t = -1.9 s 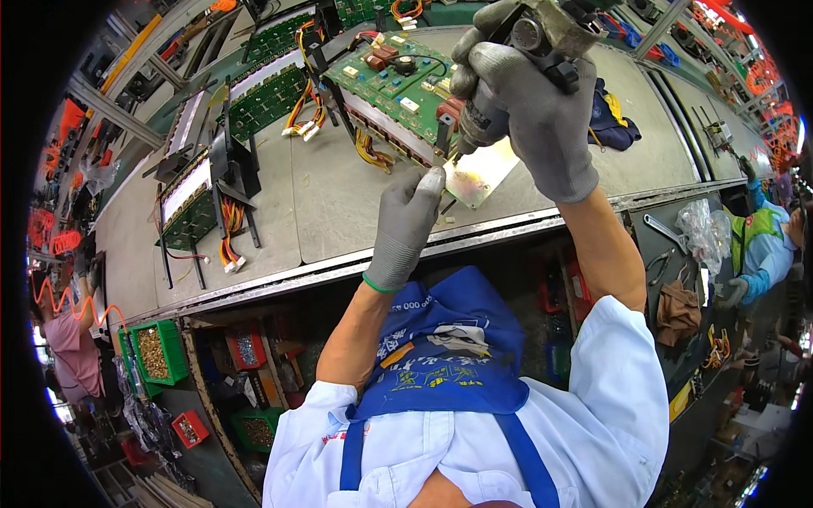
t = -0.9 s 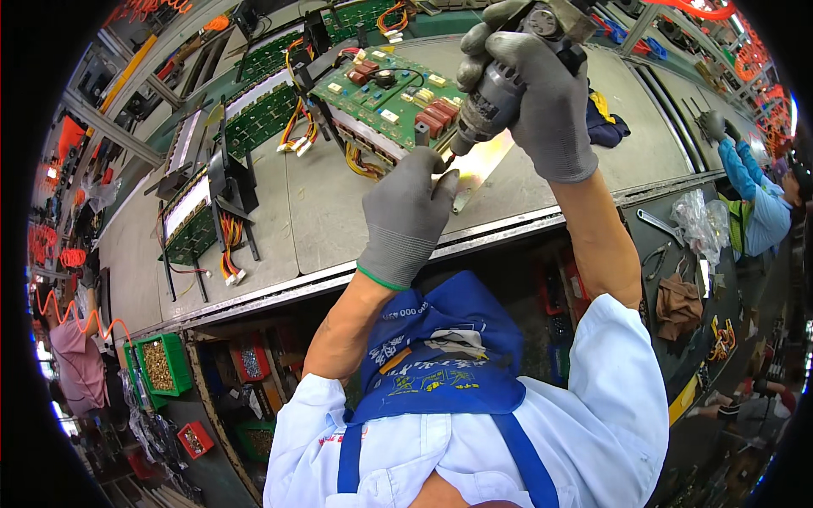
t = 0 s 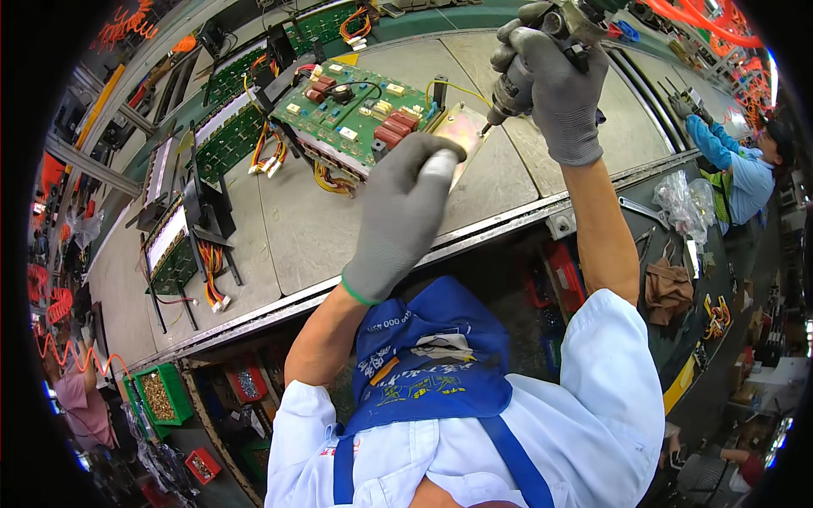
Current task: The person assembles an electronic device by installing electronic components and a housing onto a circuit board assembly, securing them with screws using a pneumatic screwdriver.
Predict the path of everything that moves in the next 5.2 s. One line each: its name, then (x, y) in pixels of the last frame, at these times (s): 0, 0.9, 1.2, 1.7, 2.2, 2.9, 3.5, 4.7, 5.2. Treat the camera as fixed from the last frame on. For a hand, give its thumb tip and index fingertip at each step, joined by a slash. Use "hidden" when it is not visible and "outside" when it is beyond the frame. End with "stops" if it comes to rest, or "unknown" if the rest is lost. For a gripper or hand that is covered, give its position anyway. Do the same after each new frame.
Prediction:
pneumatic screwdriver: (531, 66) (545, 76) (524, 48) (564, 61) (508, 39) (476, 39) (470, 45) (616, 132) (611, 190)
left hand: (441, 160)/(451, 159) (471, 139)/(471, 129) (470, 132)/(465, 119) (479, 133)/(465, 129) (437, 147)/(443, 153) (449, 168)/(443, 163) (450, 170)/(443, 168) (492, 185)/(473, 189) (398, 260)/(415, 267)
right hand: (523, 30)/(531, 16) (492, 39)/(497, 28) (459, 22)/(479, 2) (528, 12)/(534, 5) (478, 11)/(491, 9) (437, 44)/(442, 26) (439, 53)/(444, 20) (652, 83)/(642, 59) (597, 200)/(602, 197)

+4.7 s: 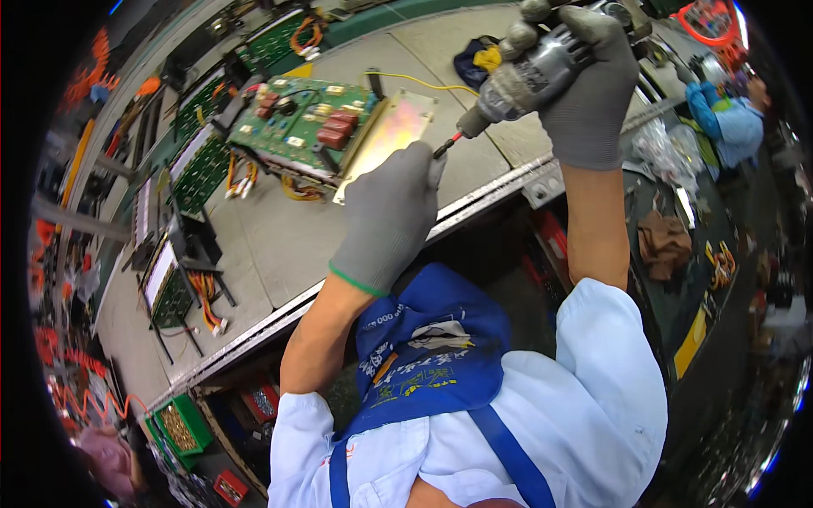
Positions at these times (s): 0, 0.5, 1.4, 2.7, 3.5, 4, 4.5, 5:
pneumatic screwdriver: (540, 74) (586, 149) (583, 197) stops
iridescent metal plate: (386, 142) (386, 142) (493, 218) (711, 328) (734, 251) (737, 320) (721, 345) (706, 301)
left hand: (442, 161)/(425, 169) (372, 253)/(390, 258) (455, 251)/(457, 261) (453, 264)/(455, 278) (456, 261)/(459, 275) (452, 261)/(453, 275) (460, 263)/(461, 278) (450, 266)/(452, 280)
right hand: (580, 19)/outside (573, 162)/(578, 159) (522, 241)/(496, 230) (714, 326)/(708, 325) (726, 257)/(723, 255) (732, 323)/(729, 320) (717, 343)/(715, 340) (705, 307)/(708, 305)

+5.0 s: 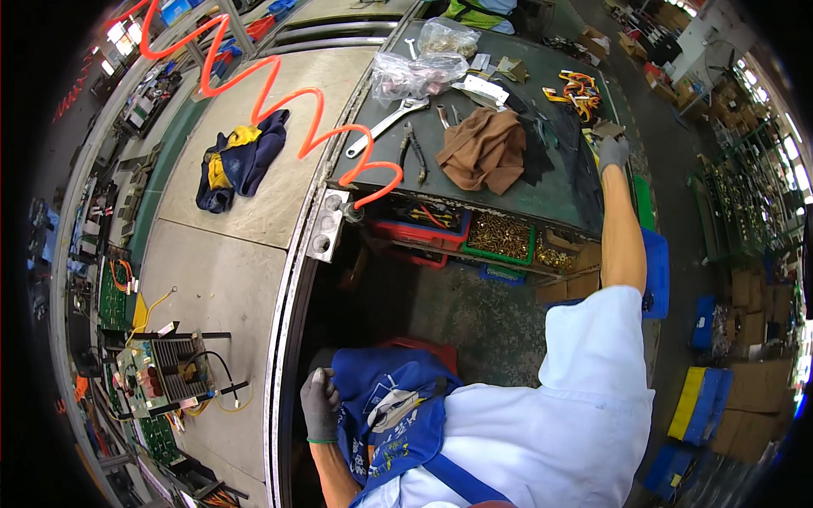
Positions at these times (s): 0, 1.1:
left hand: (319, 368)/(333, 374) outside
right hand: (612, 137)/(615, 131) (262, 326)/(251, 315)

